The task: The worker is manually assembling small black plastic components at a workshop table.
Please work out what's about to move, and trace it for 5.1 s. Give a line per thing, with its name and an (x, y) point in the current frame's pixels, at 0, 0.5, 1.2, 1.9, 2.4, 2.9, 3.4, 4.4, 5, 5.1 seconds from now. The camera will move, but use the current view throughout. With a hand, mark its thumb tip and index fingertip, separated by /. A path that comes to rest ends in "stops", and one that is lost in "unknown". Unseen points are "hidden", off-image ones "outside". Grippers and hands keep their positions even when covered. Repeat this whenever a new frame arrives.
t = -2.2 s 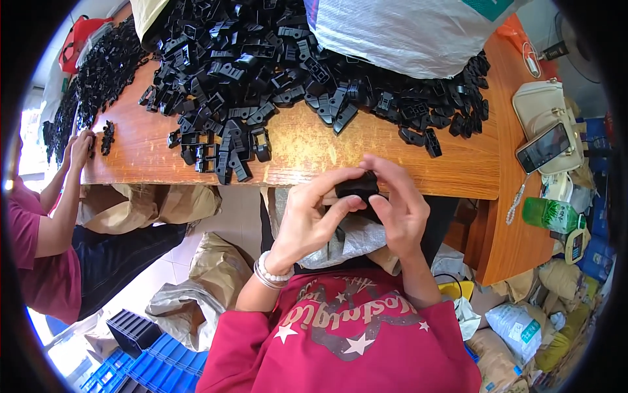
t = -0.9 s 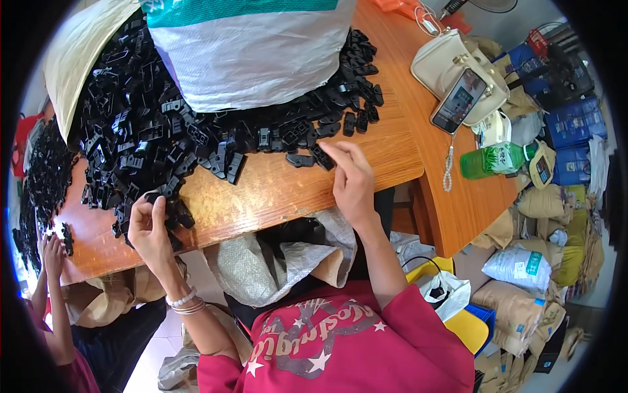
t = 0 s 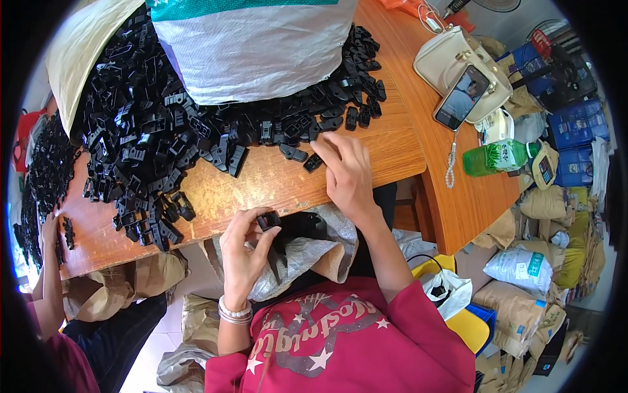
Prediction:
black plastic buckle lever: (314, 162) (297, 198) (274, 227) hidden hidden hidden hidden hidden hidden hidden
black plastic buckle frame: (184, 205) (184, 205) (184, 205) (213, 200) (253, 213) (248, 226) (259, 225) (263, 226) (258, 234) hidden
black plastic buckle lever: (292, 152) (292, 152) (292, 152) (293, 160) (263, 202) (262, 222) (271, 221) (274, 224) (269, 231) hidden
left hand: (272, 230)/(266, 209) (275, 230)/(271, 209) (276, 236)/(261, 209) (217, 215)/(215, 203) (264, 231)/(251, 200) (255, 233)/(255, 213) (257, 236)/(250, 204) (262, 234)/(254, 215) (244, 238)/(238, 228) (233, 232)/(230, 227)
right hand: (328, 159)/(321, 145) (309, 206)/(307, 188) (283, 228)/(278, 211) (298, 169)/(304, 154) (263, 224)/(270, 209) (269, 232)/(266, 220) (272, 226)/(266, 211) (274, 231)/(266, 213) (271, 239)/(264, 219) (279, 238)/(275, 219)

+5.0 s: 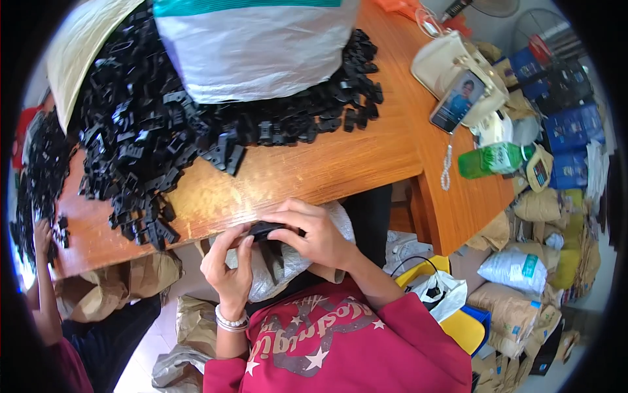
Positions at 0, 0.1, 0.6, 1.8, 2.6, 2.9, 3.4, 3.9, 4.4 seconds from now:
black plastic buckle frame: hidden hidden (190, 175) (266, 207) (267, 223) hidden hidden hidden hidden
black plastic buckle lever: hidden hidden hidden (281, 199) (279, 215) hidden hidden hidden hidden
black plastic buckle frame: hidden hidden hidden hidden hidden hidden (194, 213) (186, 210) (209, 212)
black plastic buckle lever: hidden hidden hidden (280, 146) (280, 146) (280, 146) (285, 146) (289, 160) (289, 159)
left hand: (247, 234)/(242, 225) (236, 229)/(233, 223) (186, 186)/(180, 178) (278, 217)/(267, 194) (274, 227)/(261, 207) (186, 230)/(165, 228) (201, 223)/(188, 206) (183, 220)/(177, 207) (208, 222)/(209, 215)
right hand: (274, 236)/(267, 217) (282, 236)/(278, 217) (295, 181)/(291, 174) (296, 198)/(287, 185) (287, 221)/(280, 205) (292, 213)/(288, 207) (298, 155)/(297, 140) (292, 170)/(297, 153) (292, 173)/(298, 156)

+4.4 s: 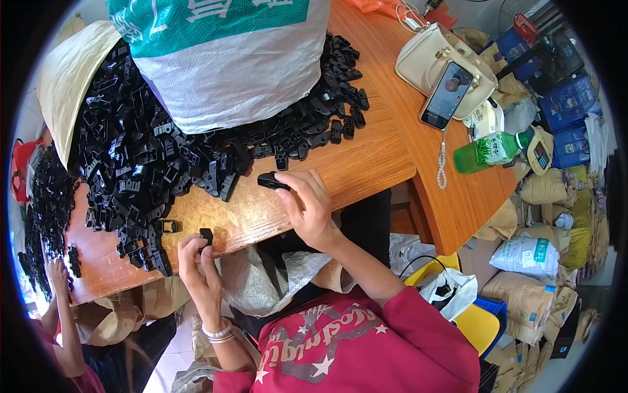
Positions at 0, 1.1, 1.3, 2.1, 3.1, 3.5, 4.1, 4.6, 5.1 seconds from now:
black plastic buckle frame: (205, 239) (235, 251) (253, 249) hidden hidden hidden hidden hidden hidden
black plastic buckle lever: (273, 181) (244, 245) (261, 243) hidden hidden hidden hidden hidden hidden
black plastic buckle frame: (170, 226) (170, 226) (170, 226) (215, 233) (243, 234) (246, 238) hidden hidden hidden
black plastic buckle lever: hidden hidden hidden (255, 168) (262, 225) (265, 226) hidden hidden hidden
black plastic buckle frame: hidden hidden hidden hidden hidden hidden (240, 210) (241, 228) (241, 235)
black plastic buckle lever: hidden hidden hidden hidden hidden hidden (245, 179) (253, 203) (250, 228)
left hand: (206, 248)/(205, 242) (240, 257)/(229, 231) (261, 257)/(243, 229) (234, 236)/(221, 238) (257, 239)/(250, 225) (266, 241)/(251, 220) (231, 218)/(228, 209) (249, 239)/(242, 215) (247, 242)/(241, 216)
right hand: (278, 193)/(281, 176) (253, 254)/(247, 232) (269, 247)/(260, 230) (254, 176)/(253, 162) (271, 232)/(265, 227) (272, 232)/(265, 214) (253, 181)/(243, 165) (256, 213)/(254, 196) (253, 231)/(246, 214)

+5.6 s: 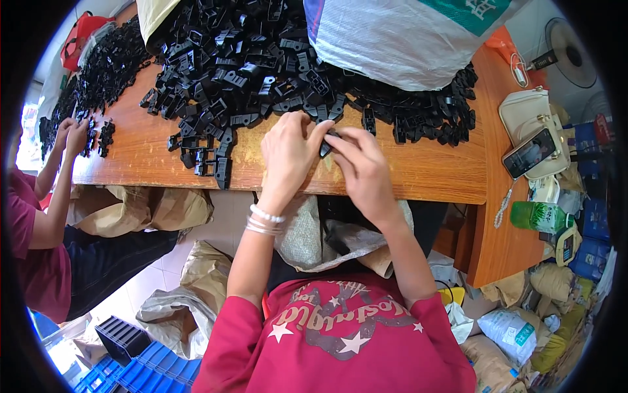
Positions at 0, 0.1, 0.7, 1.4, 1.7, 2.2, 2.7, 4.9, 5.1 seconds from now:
black plastic buckle lever: (329, 143) (328, 142) (340, 160) (354, 176) (357, 175) hidden hidden hidden hidden
black plastic buckle frame: hidden hidden (309, 132) (337, 175) (342, 175) hidden hidden hidden hidden
black plastic buckle frame: hidden hidden hidden hidden hidden (314, 127) (337, 163) hidden hidden
black plastic buckle lever: (369, 121) (369, 121) (369, 121) (369, 121) (369, 121) (368, 126) (355, 164) hidden hidden
left hand: (325, 125)/(307, 128) (323, 124)/(306, 130) (314, 136)/(310, 126) (344, 183)/(346, 163) (344, 183)/(345, 158) (305, 129)/(301, 119) (337, 176)/(339, 152) (326, 159)/(323, 141) (325, 172)/(323, 146)
right hand: (338, 157)/(334, 140) (334, 154)/(333, 138) (345, 169)/(349, 154) (357, 180)/(359, 170) (357, 187)/(358, 175) (369, 132)/(375, 120) (361, 173)/(362, 156) (343, 163)/(342, 137) (336, 171)/(335, 145)

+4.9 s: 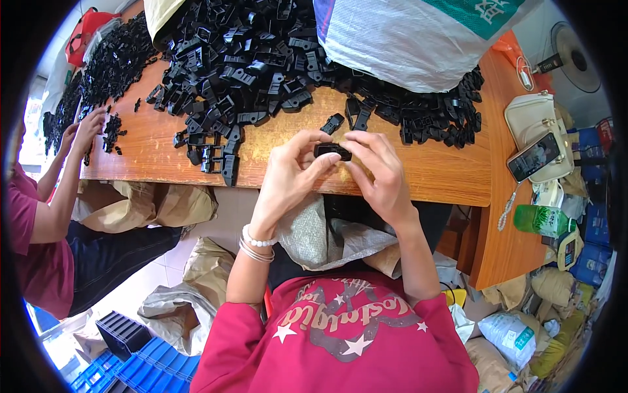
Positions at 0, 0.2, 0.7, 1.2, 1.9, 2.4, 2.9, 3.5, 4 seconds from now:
black plastic buckle lever: (332, 124) (332, 124) (330, 128) (365, 147) (365, 155) (358, 157) (346, 170) hidden hidden
black plastic buckle frame: hidden hidden hidden (330, 123) (333, 135) (313, 152) (334, 169) hidden hidden
left hand: (333, 159)/(330, 140) (332, 172)/(330, 145) (308, 109)/(292, 99) (319, 132)/(308, 116) (335, 142)/(321, 136) (313, 162)/(310, 138) (335, 182)/(336, 157) (345, 143)/(342, 133) (338, 155)/(329, 137)
right hand: (350, 162)/(350, 137) (343, 170)/(342, 144) (344, 137)/(333, 122) (357, 157)/(369, 146) (373, 161)/(368, 144) (355, 171)/(358, 149) (352, 180)/(352, 160) (395, 160)/(395, 157) (389, 162)/(396, 153)

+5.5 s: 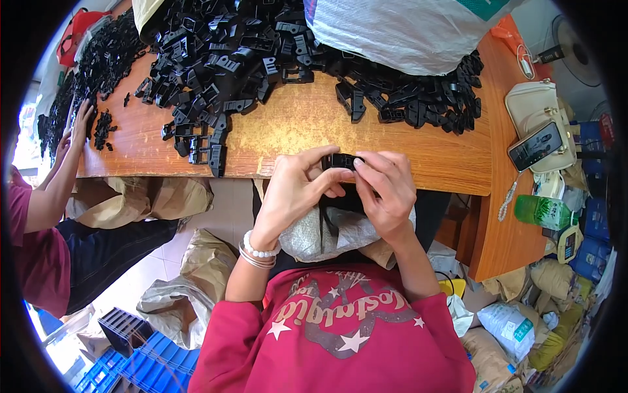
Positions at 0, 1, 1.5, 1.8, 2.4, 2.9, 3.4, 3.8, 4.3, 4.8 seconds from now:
black plastic buckle frame: hidden (344, 117) (333, 137) (321, 147) (300, 138) (305, 161) (316, 169) hidden hidden hidden
black plastic buckle lever: (391, 115) (386, 129) (353, 121) (341, 130) (330, 138) (335, 132) (331, 168) hidden hidden hidden
black plastic buckle frame: hidden hidden hidden hidden hidden (327, 120) (327, 120) (327, 120) (323, 138) (341, 146)
black plastic buckle lever: hidden hidden hidden hidden hidden hidden (375, 100) (375, 100) (375, 118) (358, 141)
left hand: (341, 171)/(335, 152) (348, 125)/(336, 114) (326, 144)/(335, 129) (311, 154)/(317, 139) (300, 137)/(296, 128) (316, 174)/(310, 149) (328, 180)/(329, 153) (340, 171)/(330, 141) (340, 137)/(326, 111) (354, 157)/(345, 141)
right hand: (355, 174)/(357, 161) (387, 138)/(394, 125) (354, 132)/(360, 118) (336, 141)/(345, 124) (317, 151)/(331, 129) (333, 146)/(341, 129) (337, 180)/(339, 161) (359, 178)/(356, 166) (375, 129)/(382, 120) (366, 157)/(371, 145)

